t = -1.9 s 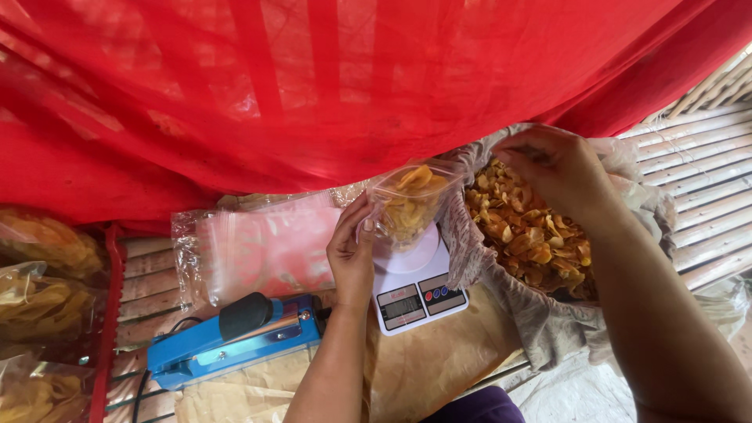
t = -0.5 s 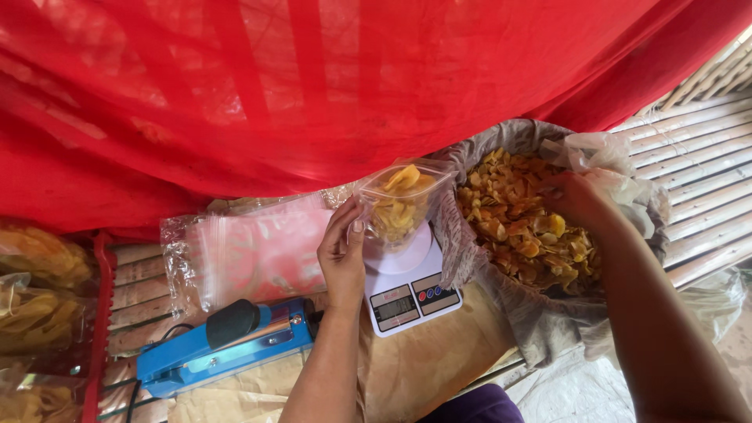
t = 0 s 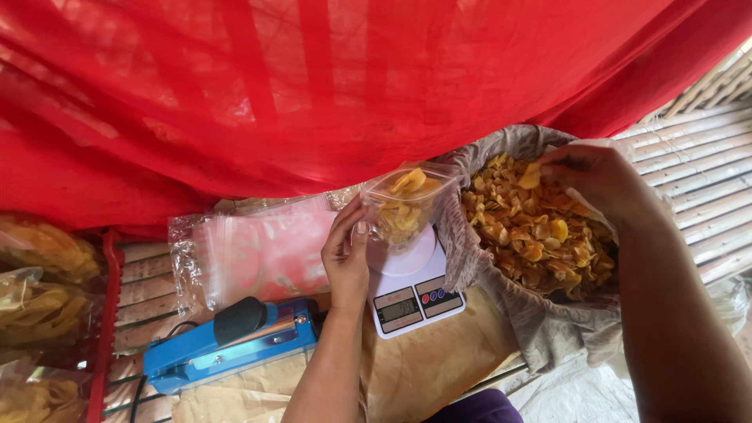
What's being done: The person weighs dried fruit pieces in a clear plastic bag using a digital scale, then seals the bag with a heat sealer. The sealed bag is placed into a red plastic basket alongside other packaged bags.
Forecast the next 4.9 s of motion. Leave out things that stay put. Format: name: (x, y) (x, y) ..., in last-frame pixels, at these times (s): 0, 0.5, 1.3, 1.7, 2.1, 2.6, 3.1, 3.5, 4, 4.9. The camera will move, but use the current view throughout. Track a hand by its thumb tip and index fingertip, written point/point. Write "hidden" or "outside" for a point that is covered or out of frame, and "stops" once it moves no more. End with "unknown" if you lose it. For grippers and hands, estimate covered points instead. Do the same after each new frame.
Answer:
left hand: (365, 224)/(366, 209) (362, 223)/(364, 209) (370, 225)/(371, 210) (359, 227)/(358, 214) (363, 229)/(365, 216) (363, 222)/(354, 200) (363, 226)/(351, 209) (361, 225)/(355, 219) (368, 229)/(368, 226) (354, 223)/(352, 208)
right hand: (546, 173)/(539, 160) (444, 162)/(434, 150) (438, 210)/(430, 202) (431, 209)/(425, 209) (438, 213)/(434, 204) (439, 205)/(438, 194) (437, 204)/(434, 196) (437, 206)/(434, 194) (431, 212)/(427, 207) (448, 203)/(441, 183)

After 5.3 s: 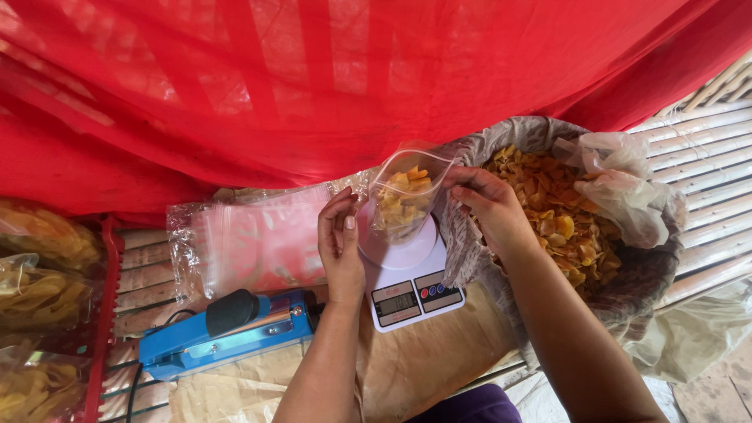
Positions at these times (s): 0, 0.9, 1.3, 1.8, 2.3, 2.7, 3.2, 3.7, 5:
oval yellow dried fruit slice: hidden hidden hidden (468, 123) (540, 127) hidden hidden hidden hidden
left hand: (350, 216)/(349, 202) (371, 222)/(360, 205) (372, 222)/(360, 204) (369, 221)/(359, 206) (367, 219)/(359, 204) (377, 228)/(346, 193) (421, 179)/(382, 134) (420, 177)/(375, 134) (420, 195)/(413, 191)
right hand: (456, 192)/(449, 176) (431, 167)/(418, 156) (428, 157)/(417, 155) (499, 110)/(487, 99) (578, 112)/(569, 102) (515, 156)/(510, 118) (432, 171)/(424, 159) (430, 175)/(424, 165) (440, 171)/(431, 167)

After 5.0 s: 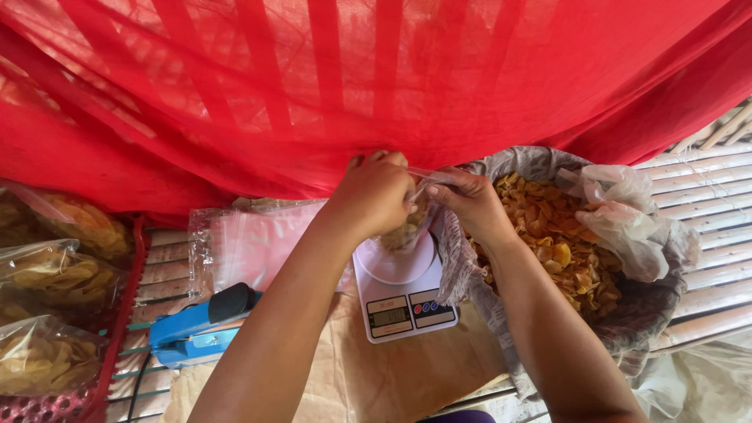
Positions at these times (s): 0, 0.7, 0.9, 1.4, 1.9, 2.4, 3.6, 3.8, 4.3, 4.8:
clear zip bag of dried fruit: (405, 216) (404, 220) (409, 220) (415, 221) (412, 225) (408, 220) (421, 225) (415, 234) (412, 244) (406, 252)
left hand: (407, 211)/(402, 207) (403, 185)/(400, 184) (406, 184)/(403, 181) (412, 189)/(416, 180) (414, 190)/(419, 179) (379, 193)/(385, 184) (417, 208)/(406, 192) (406, 198)/(412, 194) (403, 194)/(404, 189) (390, 192)/(393, 196)
right hand: (429, 190)/(422, 186) (430, 188)/(421, 180) (433, 187)/(424, 178) (432, 188)/(426, 184) (433, 192)/(429, 187) (441, 190)/(437, 187) (460, 168)/(448, 172) (444, 180)/(438, 180) (428, 198)/(427, 195) (425, 199)/(428, 204)

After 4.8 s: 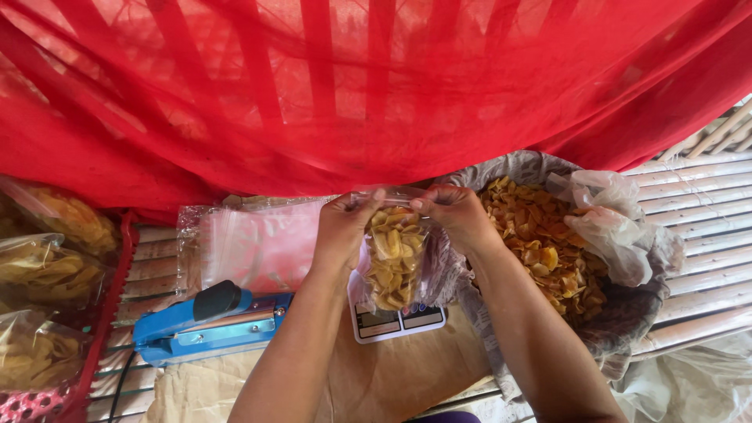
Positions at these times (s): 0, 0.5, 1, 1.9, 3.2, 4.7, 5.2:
clear zip bag of dried fruit: (395, 253) (399, 235) (491, 226) (426, 226) (384, 266) (255, 389) (252, 390)
left hand: (379, 193)/(382, 196) (350, 186)/(365, 195) (492, 311)/(470, 235) (432, 254)/(403, 240) (338, 216)/(346, 221) (234, 363)/(238, 350) (236, 361)/(239, 351)
right hand: (415, 200)/(417, 205) (435, 185)/(429, 188) (493, 167)/(480, 177) (490, 156)/(444, 160) (417, 209)/(408, 205) (238, 316)/(209, 301) (252, 319)/(224, 303)

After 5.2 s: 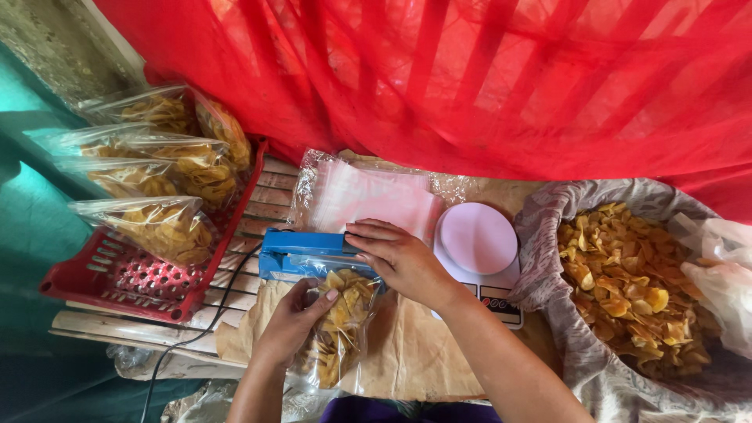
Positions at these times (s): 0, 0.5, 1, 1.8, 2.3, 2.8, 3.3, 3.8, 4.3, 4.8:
clear zip bag of dried fruit: (338, 322) (339, 322) (339, 321) (338, 322) (340, 321) (339, 324) (359, 338) (384, 348) (367, 372) (366, 340)
left hand: (333, 292)/(331, 286) (332, 292)/(332, 287) (331, 292)/(332, 286) (331, 292)/(333, 286) (332, 291)/(332, 284) (332, 294)/(330, 284) (357, 320)/(354, 294) (384, 346)/(387, 303) (395, 326)/(430, 350) (360, 350)/(361, 318)
right hand: (365, 260)/(347, 238) (367, 259)/(349, 238) (367, 260)/(350, 241) (365, 259)/(353, 242) (361, 257)/(352, 238) (364, 260)/(351, 242) (361, 244)/(346, 219) (409, 300)/(413, 302) (402, 306)/(403, 308) (406, 260)/(403, 276)

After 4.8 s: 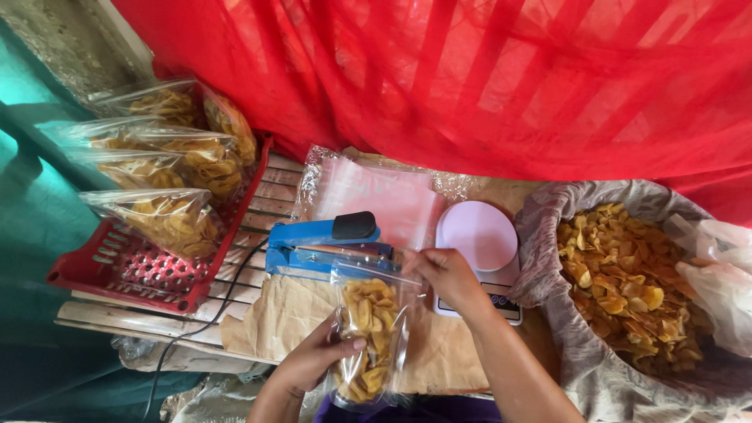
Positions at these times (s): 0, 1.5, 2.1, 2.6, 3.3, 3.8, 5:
clear zip bag of dried fruit: (368, 333) (369, 321) (368, 323) (369, 323) (368, 325) (379, 334) (107, 190)
left hand: (362, 342)/(362, 312) (368, 324)/(365, 301) (367, 325)/(363, 301) (367, 326)/(365, 301) (365, 320)/(368, 304) (372, 348)/(371, 313) (145, 228)/(104, 214)
right hand: (407, 255)/(404, 271) (373, 255)/(359, 234) (374, 258)/(362, 239) (374, 257)/(363, 238) (372, 257)/(361, 236) (378, 251)/(385, 216) (442, 276)/(436, 250)

